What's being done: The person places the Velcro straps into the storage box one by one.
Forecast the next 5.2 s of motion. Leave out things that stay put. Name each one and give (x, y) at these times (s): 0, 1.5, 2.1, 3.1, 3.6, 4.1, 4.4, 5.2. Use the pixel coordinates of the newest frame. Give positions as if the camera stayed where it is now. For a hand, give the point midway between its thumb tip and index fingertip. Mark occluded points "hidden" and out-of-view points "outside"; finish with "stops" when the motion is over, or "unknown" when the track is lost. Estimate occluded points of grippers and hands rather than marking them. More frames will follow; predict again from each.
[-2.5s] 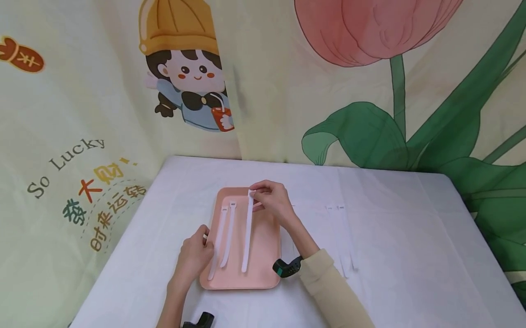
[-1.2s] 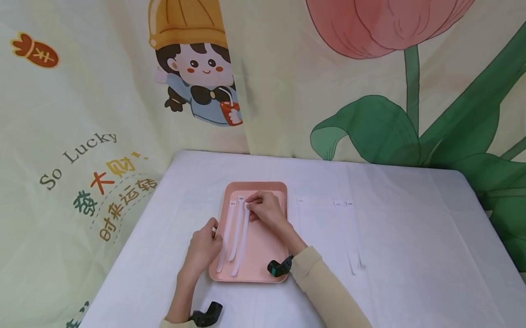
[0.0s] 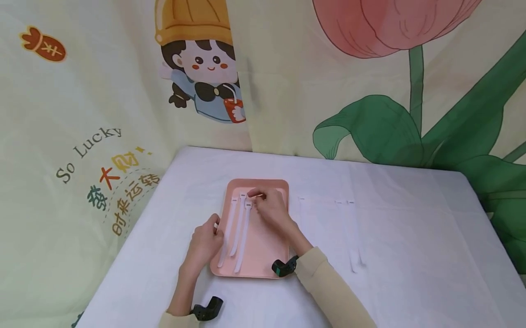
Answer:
right hand: (241, 196) (292, 186) (289, 192) (289, 194) (289, 195) (290, 190) (291, 188) (286, 181)

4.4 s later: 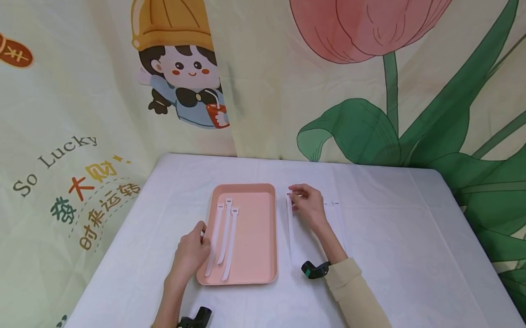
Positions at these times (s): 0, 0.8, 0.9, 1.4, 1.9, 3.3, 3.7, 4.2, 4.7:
white Velcro strap: (291, 229) (285, 227) (281, 228) (266, 228) (256, 233) (241, 243) stops
right hand: (276, 191) (271, 184) (268, 184) (253, 188) (245, 193) (231, 207) (232, 206) (236, 202) (248, 198)

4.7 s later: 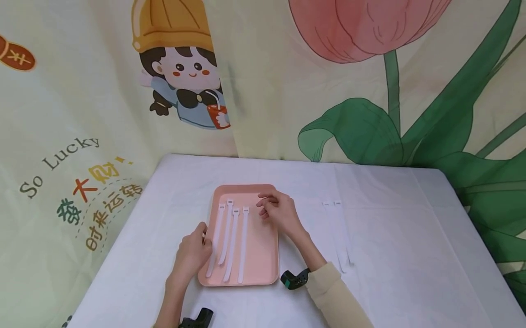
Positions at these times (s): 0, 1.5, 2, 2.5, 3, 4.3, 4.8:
right hand: (250, 198) (330, 187) (326, 193) (324, 196) (325, 197) (328, 191) (326, 188)

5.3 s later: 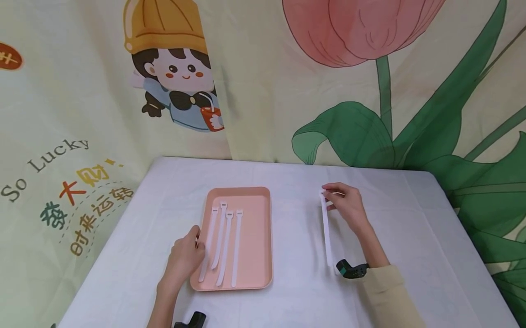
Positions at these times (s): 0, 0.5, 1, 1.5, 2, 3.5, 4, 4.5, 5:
white Velcro strap: (326, 228) (308, 225) (288, 227) (268, 231) (254, 238) (248, 234) stops
right hand: (309, 189) (293, 188) (275, 188) (255, 191) (241, 200) (234, 201) (234, 200) (246, 196) (268, 197)

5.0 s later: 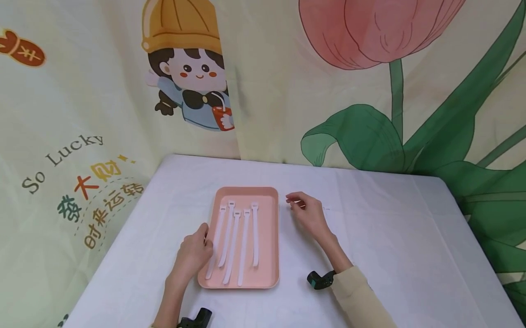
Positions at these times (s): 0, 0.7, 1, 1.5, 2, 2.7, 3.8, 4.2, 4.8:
white Velcro strap: (334, 243) (334, 243) (334, 243) (334, 243) (334, 243) (334, 239) (301, 236) (287, 234) (267, 233)
right hand: (277, 199) (310, 197) (316, 196) (315, 200) (314, 204) (316, 200) (290, 193) (276, 191) (258, 194)

